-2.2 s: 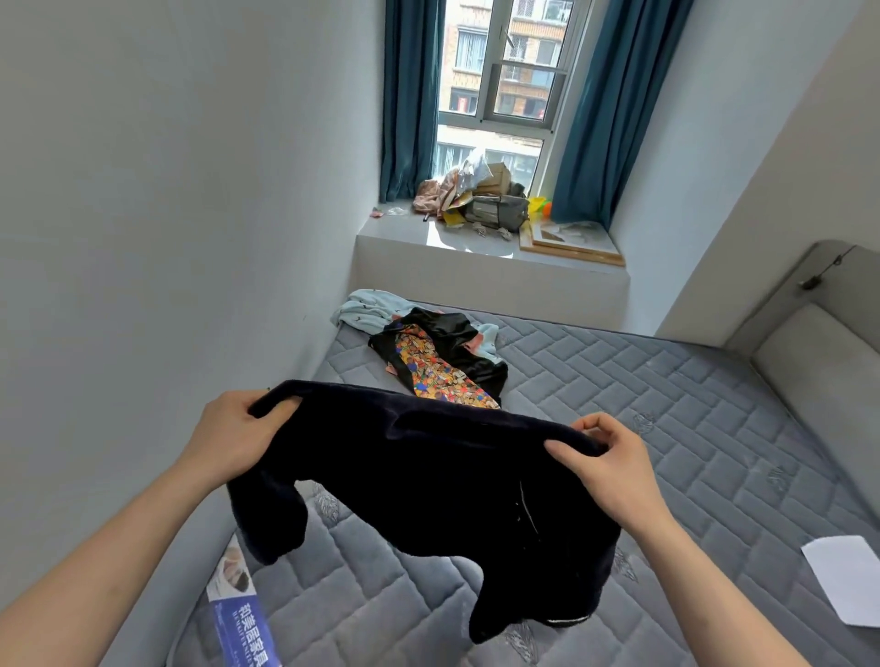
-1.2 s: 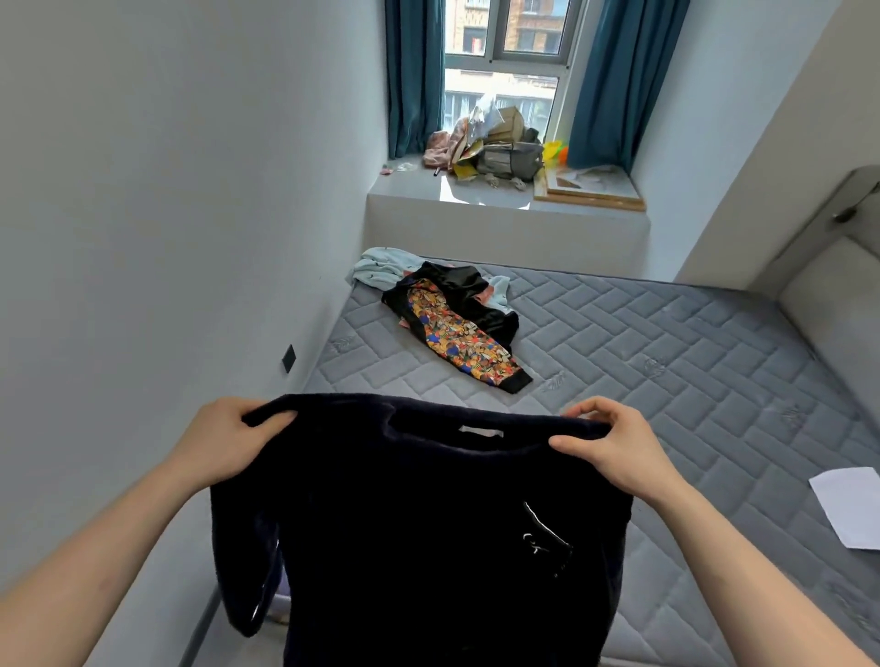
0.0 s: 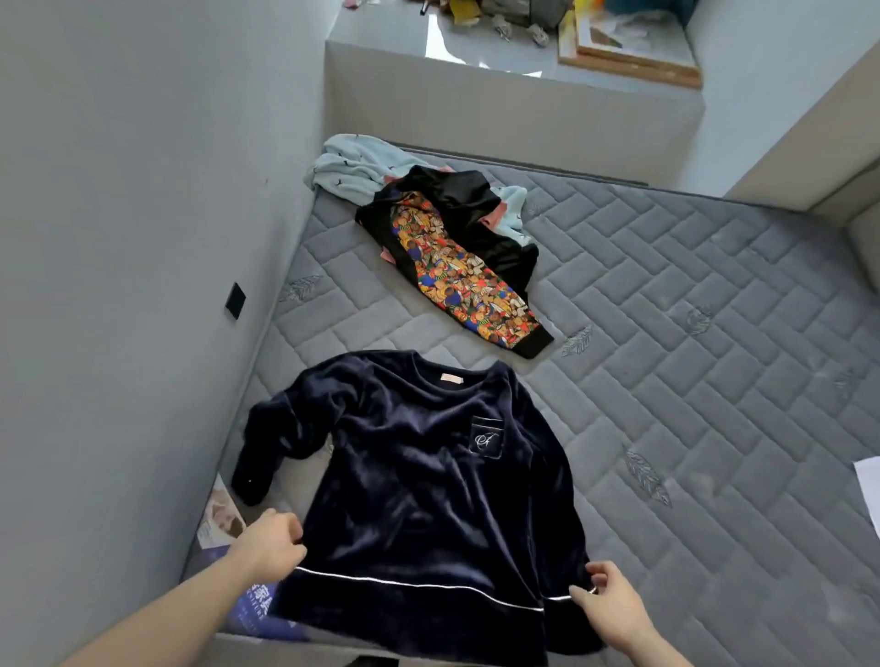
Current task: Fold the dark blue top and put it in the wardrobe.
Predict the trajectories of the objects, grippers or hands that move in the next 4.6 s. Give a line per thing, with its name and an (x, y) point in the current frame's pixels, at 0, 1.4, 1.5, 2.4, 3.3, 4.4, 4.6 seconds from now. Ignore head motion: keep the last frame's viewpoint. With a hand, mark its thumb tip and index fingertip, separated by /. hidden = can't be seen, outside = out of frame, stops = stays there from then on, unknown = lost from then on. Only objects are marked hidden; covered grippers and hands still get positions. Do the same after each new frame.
dark blue velvet top: (426, 502) (437, 493) (437, 493) (424, 491) (427, 491) (450, 492) (451, 491)
left hand: (301, 546)/(297, 538) (540, 605)/(535, 572) (546, 615)/(534, 580) (311, 471)/(298, 446) (369, 529)/(383, 482) (419, 606)/(407, 545) (424, 562)/(413, 543)
right hand: (568, 595)/(583, 576) (601, 510)/(610, 506) (593, 506)/(596, 500) (465, 582)/(463, 528) (484, 584)/(475, 559) (466, 601)/(483, 559) (487, 589)/(531, 560)

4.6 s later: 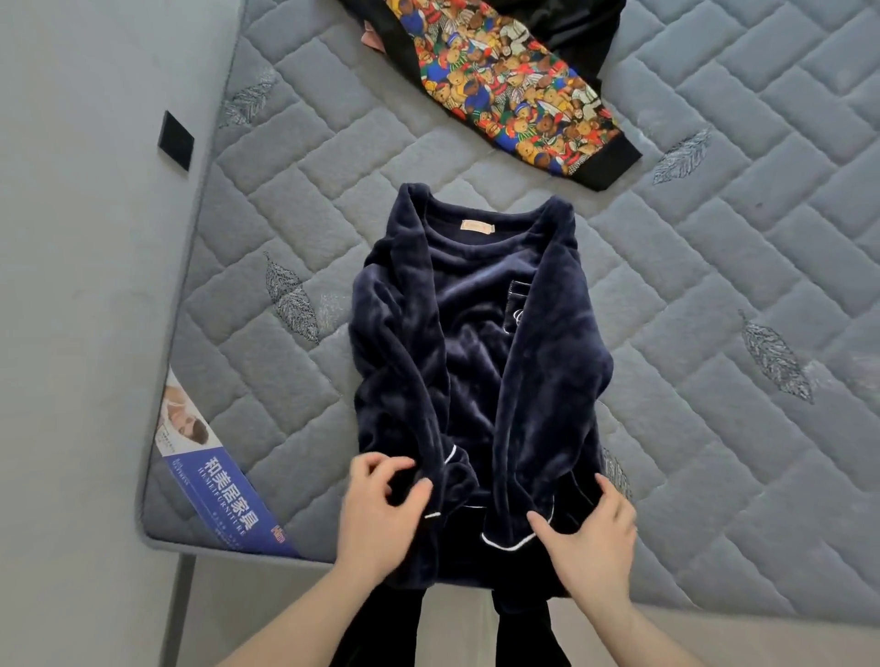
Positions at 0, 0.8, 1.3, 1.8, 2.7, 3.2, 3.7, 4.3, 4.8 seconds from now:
dark blue velvet top: (474, 388) (474, 397) (475, 375) (468, 354) (452, 386) (466, 389) (481, 353) (484, 410) (486, 421)
left hand: (433, 488)/(417, 459) (425, 464)/(399, 462) (426, 278)/(387, 264) (462, 289)/(454, 269) (438, 471)/(414, 409) (438, 251)/(411, 241) (433, 217)/(448, 208) (451, 395)/(453, 342) (455, 393)/(456, 340)
right hand: (528, 517)/(595, 479) (523, 481)/(537, 477) (552, 315)/(594, 314) (480, 348)/(504, 306) (456, 479)/(471, 434) (537, 251)/(563, 256) (532, 230)/(521, 220) (514, 352)/(512, 346) (523, 366)/(524, 345)

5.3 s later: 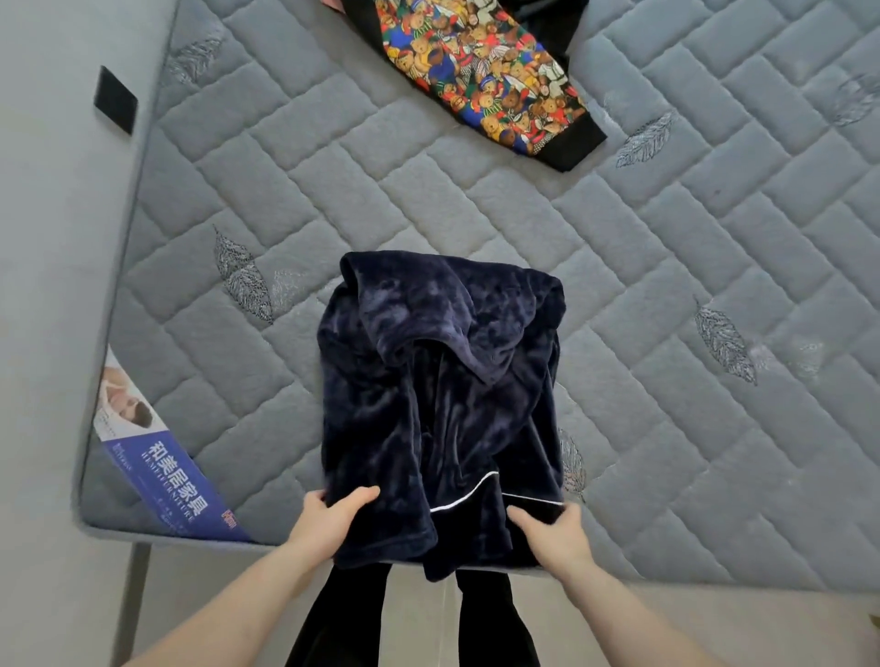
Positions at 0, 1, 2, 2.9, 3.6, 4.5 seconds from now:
dark blue velvet top: (443, 406) (447, 310) (448, 308) (452, 318) (453, 325) (435, 328)
left hand: (380, 488)/(338, 495) (380, 281)/(367, 264) (399, 237)/(351, 256) (398, 285)/(357, 268) (399, 274)/(369, 275) (358, 260)/(377, 265)
right hand: (507, 511)/(546, 506) (524, 311)/(561, 287) (502, 299)/(544, 281) (511, 309)/(554, 283) (421, 255)/(450, 203) (387, 246)/(396, 259)

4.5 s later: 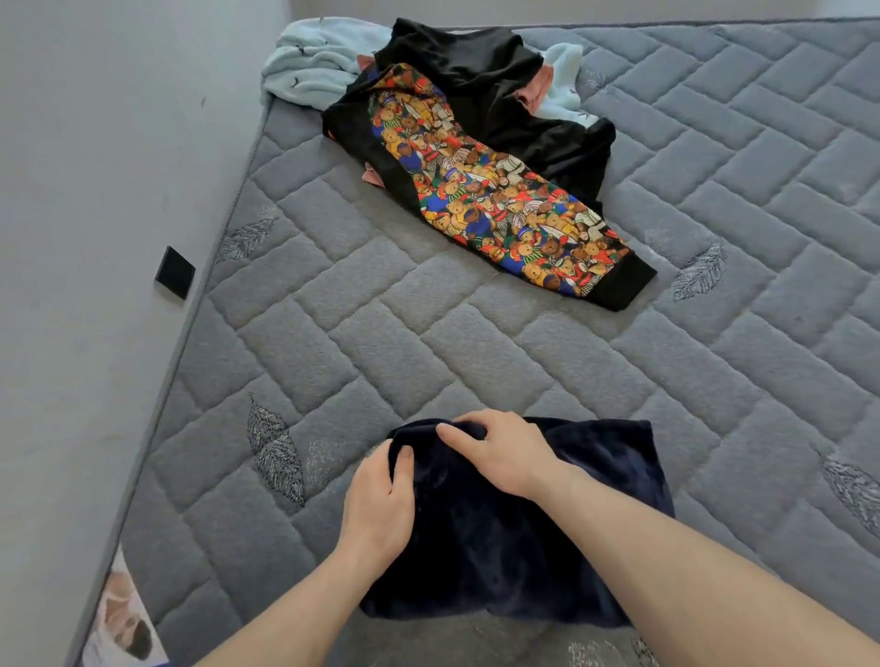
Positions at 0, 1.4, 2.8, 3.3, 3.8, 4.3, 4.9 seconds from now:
left hand: (405, 443)/(426, 444) outside/(441, 657) unknown

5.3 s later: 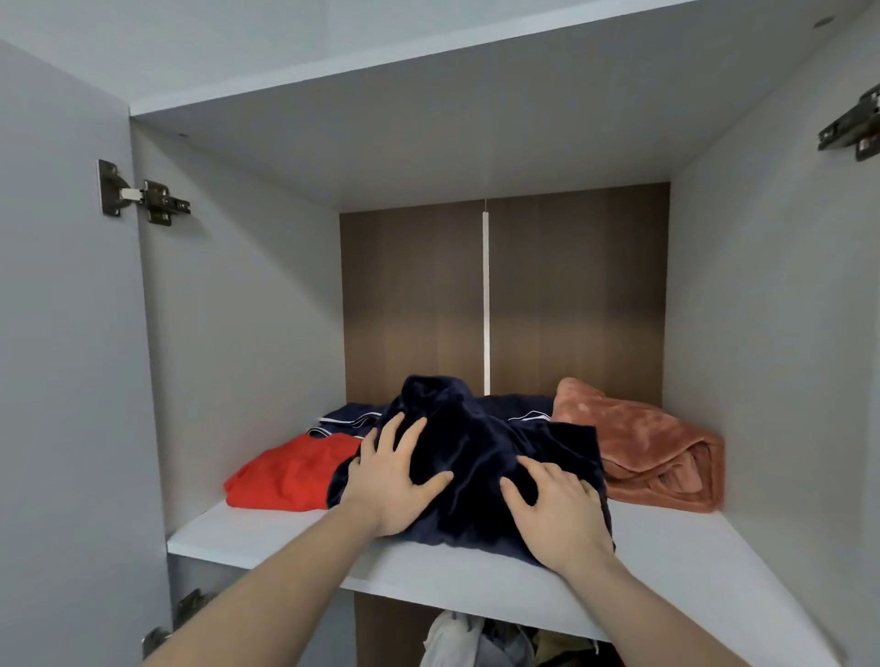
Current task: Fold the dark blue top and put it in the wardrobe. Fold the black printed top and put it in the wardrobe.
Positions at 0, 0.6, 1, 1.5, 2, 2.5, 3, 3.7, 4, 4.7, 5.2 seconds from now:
dark blue velvet top: (472, 470) (467, 473) (471, 475) (438, 492) (438, 492) hidden hidden hidden hidden hidden hidden
left hand: (449, 470)/(422, 415) (412, 539)/(389, 467) (410, 534)/(384, 465) (329, 648)/(315, 574) unknown
right hand: (507, 476)/(516, 454) (496, 487)/(511, 457) (484, 519)/(513, 469) (483, 566)/(516, 506) unknown

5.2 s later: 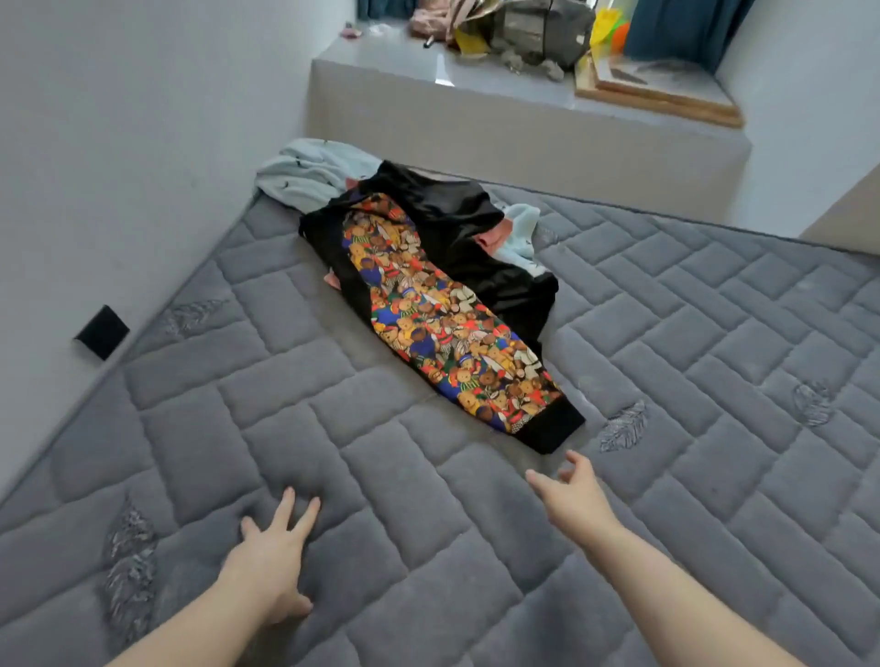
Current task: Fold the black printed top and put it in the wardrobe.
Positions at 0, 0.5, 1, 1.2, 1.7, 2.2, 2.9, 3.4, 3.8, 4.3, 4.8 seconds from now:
black top with colorful bear print: (433, 296) (428, 297) (401, 384) (293, 504) hidden hidden hidden hidden hidden (494, 411) hidden
left hand: (317, 596)/(315, 490) (315, 596)/(318, 489) (289, 658)/(310, 536) outside/(310, 534) unknown
right hand: (524, 471)/(566, 451) (494, 420)/(511, 412) outside/(456, 593) unknown

